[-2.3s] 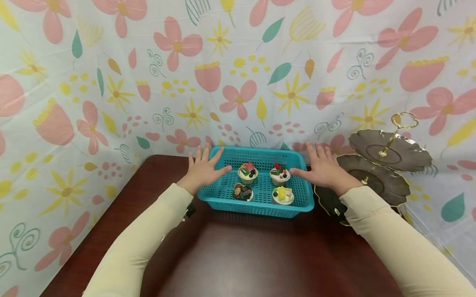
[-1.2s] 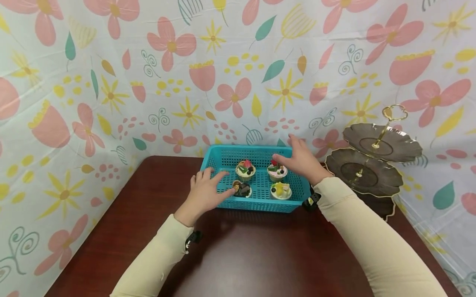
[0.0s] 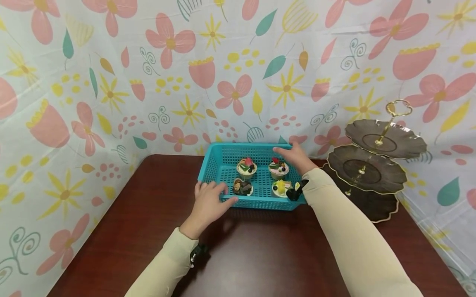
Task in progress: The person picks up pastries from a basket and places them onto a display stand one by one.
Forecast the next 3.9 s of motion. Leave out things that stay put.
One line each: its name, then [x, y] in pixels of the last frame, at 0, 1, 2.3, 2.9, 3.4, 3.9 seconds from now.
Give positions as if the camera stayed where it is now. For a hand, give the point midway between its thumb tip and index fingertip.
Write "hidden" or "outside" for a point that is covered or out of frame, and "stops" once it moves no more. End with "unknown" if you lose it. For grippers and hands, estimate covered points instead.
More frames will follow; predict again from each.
pink-frosted fruit cupcake: [279, 169] [279, 169] [275, 163] [277, 151] [282, 147] [296, 142]
right hand: [291, 144] [284, 158] [282, 165] [285, 151] [290, 147] [303, 143]

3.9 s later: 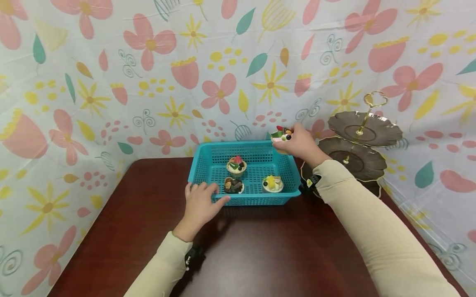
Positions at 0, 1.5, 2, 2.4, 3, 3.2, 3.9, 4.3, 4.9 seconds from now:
pink-frosted fruit cupcake: [282, 138] [331, 129] [353, 123] [369, 120] [373, 122] [371, 123] [360, 124] stops
right hand: [290, 138] [337, 128] [359, 125] [375, 123] [379, 126] [377, 129] [367, 127] stops

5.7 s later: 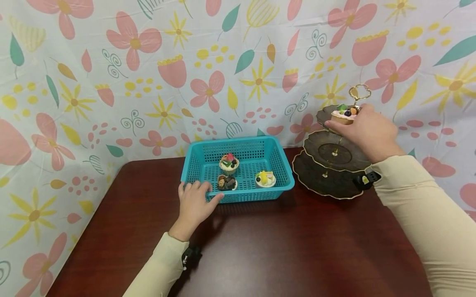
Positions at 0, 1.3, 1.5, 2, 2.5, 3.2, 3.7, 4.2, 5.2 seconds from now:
round pink cake with yellow topping: [265, 179] [265, 179] [265, 179] [265, 179] [265, 179] [265, 179] [262, 177] [261, 176] [260, 170]
right hand: [354, 121] [319, 127] [306, 136] [282, 156] [269, 167] [265, 170] [267, 172] [268, 176] [265, 172]

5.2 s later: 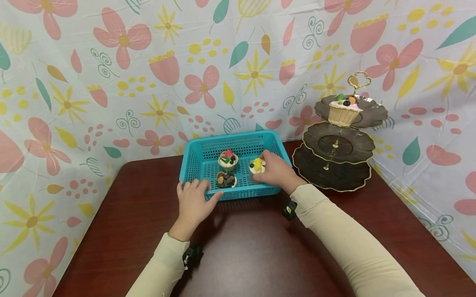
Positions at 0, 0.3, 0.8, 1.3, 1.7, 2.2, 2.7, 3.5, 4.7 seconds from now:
round pink cake with yellow topping: [258, 167] [259, 161] [264, 157] [269, 156] [274, 160] [279, 166] [282, 172] [294, 170] [337, 146]
right hand: [264, 168] [265, 162] [269, 156] [274, 154] [279, 158] [283, 165] [286, 171] [299, 167] [344, 144]

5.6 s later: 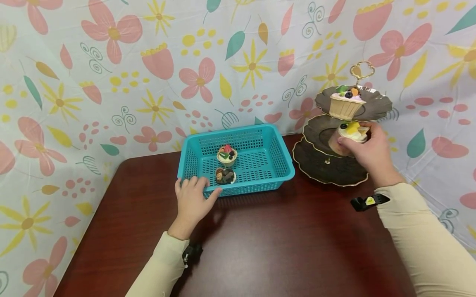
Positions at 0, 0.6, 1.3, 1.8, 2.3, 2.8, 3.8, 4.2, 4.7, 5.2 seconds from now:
right hand: [357, 131] [358, 131] [359, 130] [361, 132] [363, 130] [364, 131] [335, 149] [312, 150] [288, 155] [270, 162]

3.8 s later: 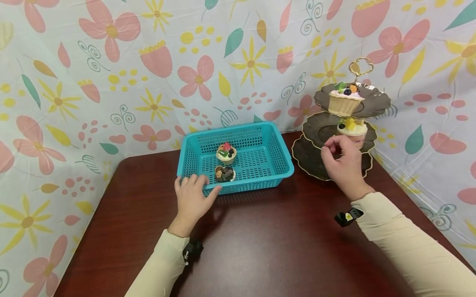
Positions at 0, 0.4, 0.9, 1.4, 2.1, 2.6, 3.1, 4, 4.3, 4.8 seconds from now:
right hand: [334, 146] [311, 147] [287, 153] [269, 159] [257, 166] [252, 168] [247, 170] [237, 173] [235, 173] [233, 173]

